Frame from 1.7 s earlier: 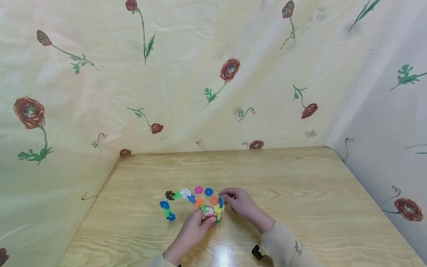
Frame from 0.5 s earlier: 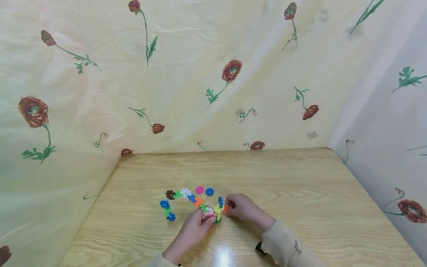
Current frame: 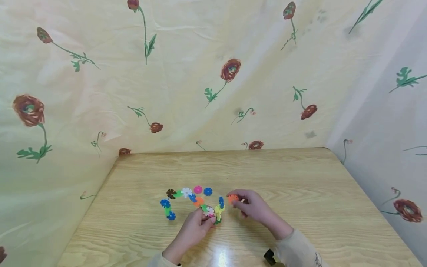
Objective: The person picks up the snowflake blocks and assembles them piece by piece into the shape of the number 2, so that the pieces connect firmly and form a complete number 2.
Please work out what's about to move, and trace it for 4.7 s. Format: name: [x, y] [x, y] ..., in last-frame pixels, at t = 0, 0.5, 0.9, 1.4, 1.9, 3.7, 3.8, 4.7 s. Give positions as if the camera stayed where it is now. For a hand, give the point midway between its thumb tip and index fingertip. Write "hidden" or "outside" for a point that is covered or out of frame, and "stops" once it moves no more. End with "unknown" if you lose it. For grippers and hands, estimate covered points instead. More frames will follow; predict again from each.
orange snowflake block: [232, 198] [229, 196] [227, 197] [224, 197] [225, 197] [220, 196] stops
green snowflake block: hidden hidden hidden hidden hidden hidden [205, 201] [223, 209]
right hand: [237, 200] [235, 193] [233, 196] [229, 202] [227, 202] unknown

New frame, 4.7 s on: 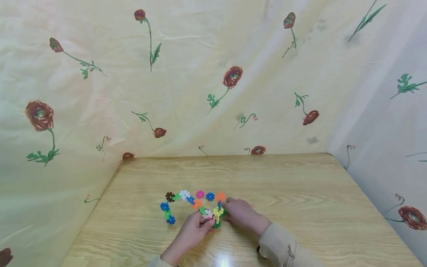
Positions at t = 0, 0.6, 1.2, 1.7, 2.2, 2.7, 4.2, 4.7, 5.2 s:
green snowflake block: [225, 213] [234, 213] [232, 193] [229, 194] [228, 193] [228, 193] [226, 195] stops
right hand: [230, 216] [240, 216] [239, 187] [236, 191] [232, 190] [233, 187] [231, 191] stops

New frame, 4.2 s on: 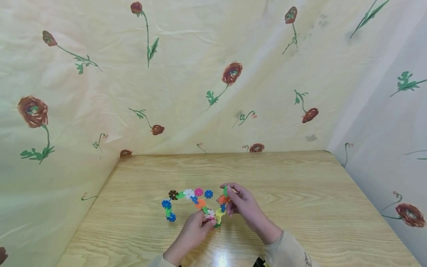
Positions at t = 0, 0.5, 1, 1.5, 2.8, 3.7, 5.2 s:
blue snowflake block: [209, 194] [209, 194] [209, 194] [209, 194] [215, 197] [231, 202] [229, 185]
right hand: [230, 187] [230, 190] [229, 190] [231, 189] [225, 200] [236, 205] [235, 184]

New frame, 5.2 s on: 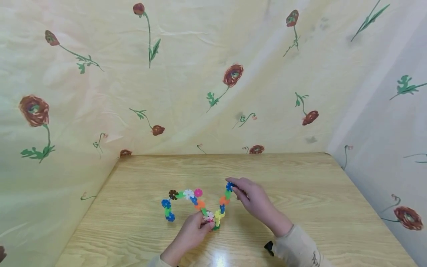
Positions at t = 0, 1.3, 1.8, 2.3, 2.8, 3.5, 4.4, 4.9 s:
pink snowflake block: [198, 193] [198, 193] [198, 193] [198, 193] [198, 194] hidden [234, 191] [241, 178]
right hand: [235, 185] [229, 192] [240, 177] [225, 195] [208, 205] [235, 205] [240, 193] [247, 176]

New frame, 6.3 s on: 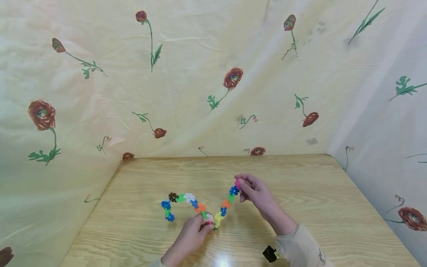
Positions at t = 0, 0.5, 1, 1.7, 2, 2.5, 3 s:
multicolored snowflake block chain: [201, 208] [201, 208] [201, 208] [200, 208] [200, 208] [203, 205] [212, 200]
orange snowflake block: [226, 205] [226, 203] [226, 203] [225, 205] [224, 205] [228, 208] [233, 212]
green snowflake block: [231, 198] [231, 197] [230, 198] [229, 200] [228, 199] [233, 203] [239, 208]
blue snowflake block: [234, 191] [234, 190] [232, 191] [231, 193] [230, 193] [237, 197] [243, 203]
pink snowflake block: [238, 183] [237, 182] [236, 182] [235, 186] [235, 187] [241, 191] [249, 200]
right hand: [243, 180] [242, 182] [245, 189] [241, 189] [241, 189] [249, 192] [255, 200]

